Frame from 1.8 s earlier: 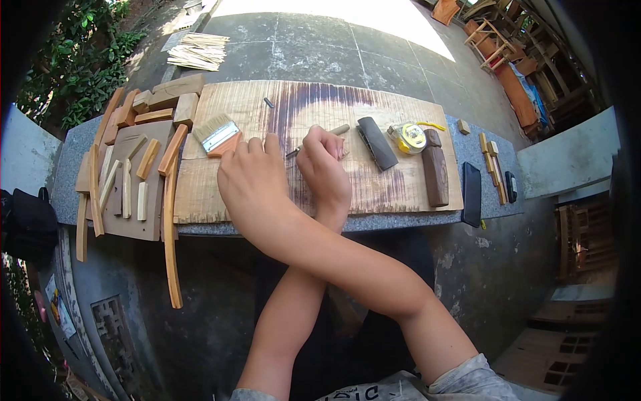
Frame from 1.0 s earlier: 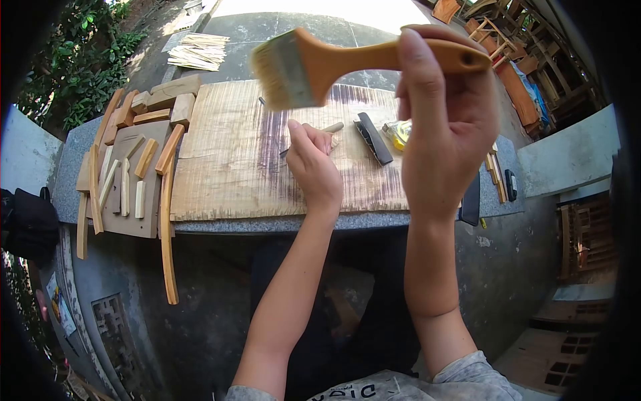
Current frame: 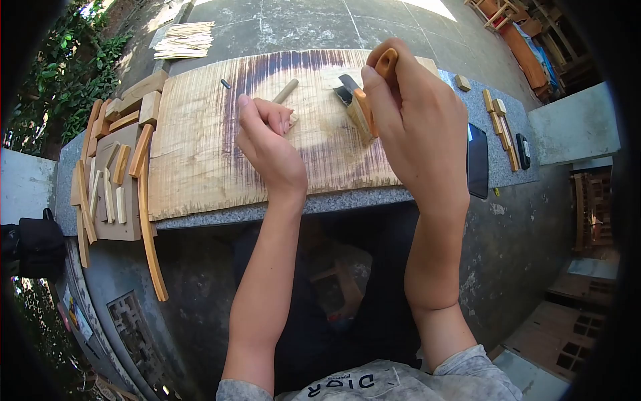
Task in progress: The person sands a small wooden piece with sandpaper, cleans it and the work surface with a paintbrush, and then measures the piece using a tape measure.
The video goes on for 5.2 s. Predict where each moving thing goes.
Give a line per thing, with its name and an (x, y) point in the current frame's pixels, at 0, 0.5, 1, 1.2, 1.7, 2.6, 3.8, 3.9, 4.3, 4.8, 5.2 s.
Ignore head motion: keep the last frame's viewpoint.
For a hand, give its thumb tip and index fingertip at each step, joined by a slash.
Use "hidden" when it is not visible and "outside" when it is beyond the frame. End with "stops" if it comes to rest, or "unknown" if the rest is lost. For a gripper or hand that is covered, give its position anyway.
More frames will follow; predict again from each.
paintbrush with orange handle: (368, 110) (336, 87) (350, 83) (372, 158) (336, 83) (300, 70) (336, 42) (364, 6) (308, 17) (292, 37) (284, 76)
small pale wooden piece: (291, 120) (290, 123) (276, 119) (272, 118) (272, 118) (265, 118) (254, 121) (253, 120) (252, 120) (245, 122) (243, 126)
wooden-handled carving tool: (282, 94) (282, 94) (282, 94) (269, 92) (248, 86) (243, 85) stops
left hand: (240, 100)/(274, 129) (239, 101)/(274, 129) (228, 101)/(261, 126) (222, 102)/(255, 125) (220, 103)/(252, 125) (210, 108)/(238, 129) (205, 113)/(232, 130) (202, 114)/(230, 132) (203, 114)/(231, 132) (197, 122)/(224, 137) (202, 112)/(219, 113)
right hand: (372, 74)/(385, 73) (334, 64)/(346, 58) (365, 45)/(379, 51) (370, 85)/(405, 98) (338, 50)/(360, 60) (324, 50)/(332, 48) (339, 19)/(345, 19) (353, 9)/(365, 7) (309, 19)/(316, 9) (271, 45)/(285, 24) (285, 64)/(296, 61)

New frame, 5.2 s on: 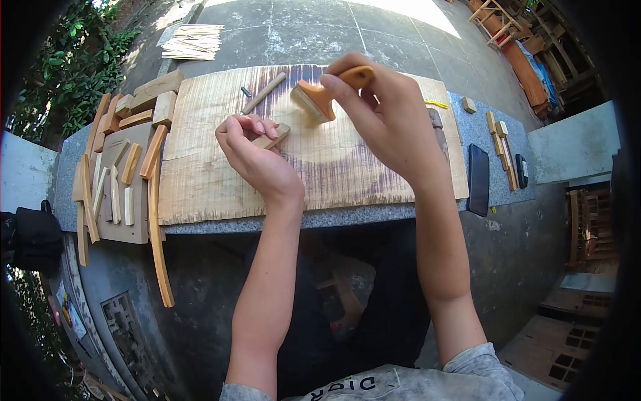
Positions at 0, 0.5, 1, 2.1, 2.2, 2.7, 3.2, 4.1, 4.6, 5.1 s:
paintbrush with orange handle: (322, 95) (340, 103) (325, 107) (283, 68) (272, 74) (320, 54) (309, 49) (175, 135) (157, 174) (193, 37)
small pale wooden piece: (270, 138) (304, 139) (344, 142) (294, 151) (293, 150) (296, 150) (339, 146) (324, 127) (309, 123) (294, 119)
wooden-handled carving tool: (263, 93) (263, 93) (263, 93) (263, 93) (263, 93) (263, 93) (263, 93) (270, 121) (263, 120) (255, 119)
left hand: (229, 120)/(248, 123) (296, 105)/(292, 108) (419, 179)/(414, 180) (372, 154)/(365, 158) (370, 154)/(362, 160) (364, 130)/(353, 125) (344, 122)/(341, 111) (330, 120)/(316, 114) (335, 128)/(324, 106) (301, 107)/(285, 85)
right hand: (326, 85)/(334, 81) (376, 82)/(369, 87) (370, 79)/(359, 87) (259, 56)/(288, 45) (256, 53)/(278, 48) (321, 34)/(332, 33) (310, 31)/(321, 30) (163, 100)/(183, 93) (142, 145)/(167, 137) (198, 22)/(204, 20)

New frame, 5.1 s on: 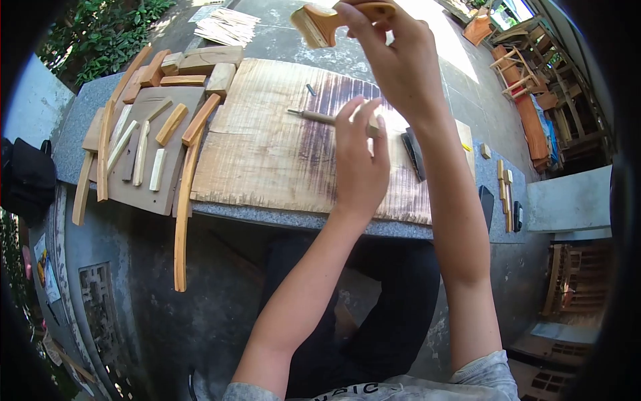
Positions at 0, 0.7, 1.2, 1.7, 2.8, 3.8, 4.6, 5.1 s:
paintbrush with orange handle: (329, 22) (420, 107) (447, 91) (466, 97) (427, 110) (289, 21) (264, 162) (264, 162)
small pale wooden piece: (372, 130) (342, 110) (366, 121) (371, 127) (364, 122) (236, 190) (164, 168) (156, 146)
left hand: (382, 122)/(370, 98) (360, 108)/(358, 98) (391, 119)/(386, 111) (398, 127)/(393, 119) (387, 117)/(382, 110) (232, 207)/(225, 178) (150, 195)/(145, 178) (301, 193)/(307, 155)
right hand: (345, 13)/(341, 12) (476, 120)/(466, 114) (472, 95)/(471, 95) (498, 102)/(489, 99) (462, 120)/(457, 114) (300, 43)/(301, 36) (270, 271)/(264, 223) (430, 304)/(462, 252)

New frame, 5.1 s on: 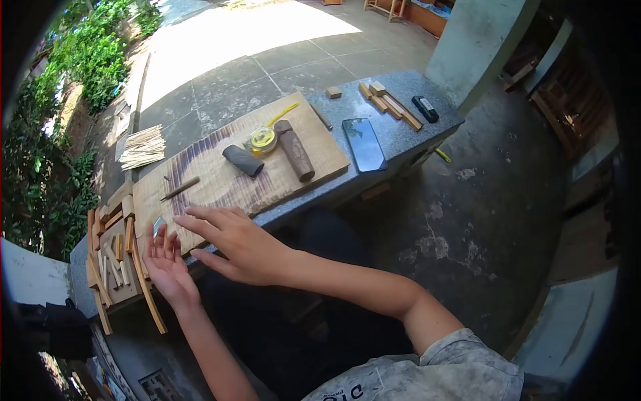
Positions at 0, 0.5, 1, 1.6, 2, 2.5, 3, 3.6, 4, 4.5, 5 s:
small orange-brown wooden piece: (394, 110) (394, 110) (394, 110) (230, 168) (226, 175) (240, 176) (209, 192) (231, 175) (242, 165) (265, 153) (272, 160)
yellow tape measure: (262, 141) (262, 141) (262, 141) (262, 141) (262, 141) (262, 141) (262, 141) (259, 143) (241, 120) (251, 166) (261, 165)
left hand: (143, 242)/(150, 223) (304, 184)/(327, 170) (311, 178)/(328, 174) (193, 164)/(205, 167) (173, 183)/(190, 171) (182, 177)/(200, 167) (164, 193)/(176, 178) (183, 169)/(199, 157) (187, 163)/(202, 151) (207, 154)/(218, 144) (226, 166)/(224, 151)
right hand: (200, 260)/(182, 221) (405, 129)/(415, 114) (410, 123)/(419, 126) (213, 185)/(213, 165) (262, 110)/(270, 98) (244, 149)/(243, 135) (204, 194)/(196, 182) (265, 151)/(245, 129) (233, 141)/(233, 115) (252, 136)/(224, 155) (252, 137)/(234, 158)

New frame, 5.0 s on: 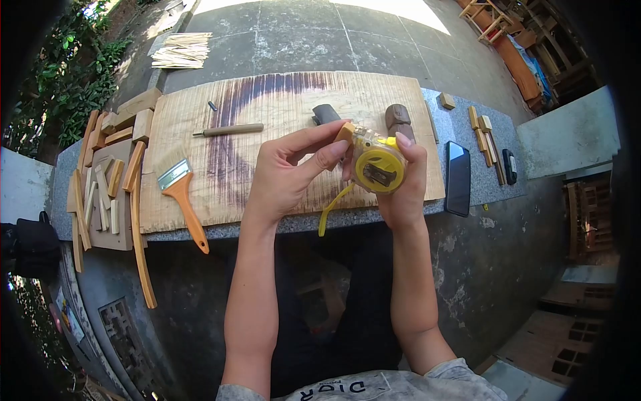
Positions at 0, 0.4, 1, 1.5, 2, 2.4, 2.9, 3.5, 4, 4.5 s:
small orange-brown wooden piece: (346, 133) (299, 115) (299, 106) (298, 105) (293, 106) (288, 109) stops
yellow tape measure: (379, 166) (342, 178) (347, 165) (345, 159) (344, 161) stops
left hand: (340, 150)/(341, 122) (285, 117)/(286, 94) (280, 113)/(277, 90) (281, 115)/(278, 89) (284, 114)/(279, 91) (281, 114)/(277, 97) stops
right hand: (402, 135)/(352, 141) (354, 148)/(324, 168) (345, 151)/(338, 157) (336, 152)/(342, 155) (329, 155)/(341, 149) stops

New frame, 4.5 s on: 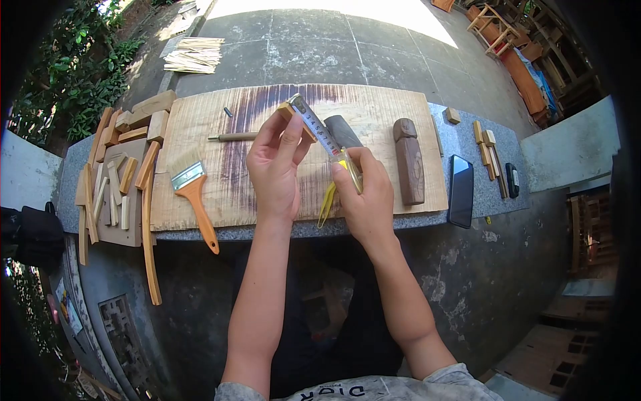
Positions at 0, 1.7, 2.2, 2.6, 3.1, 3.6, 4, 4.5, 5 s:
small orange-brown wooden piece: (295, 119) (293, 117) (293, 119) (289, 113) (295, 102) stops
left hand: (294, 122)/(293, 108) (295, 122)/(292, 108) (293, 122)/(293, 108) (281, 118)/(279, 108) (280, 121)/(276, 109) stops

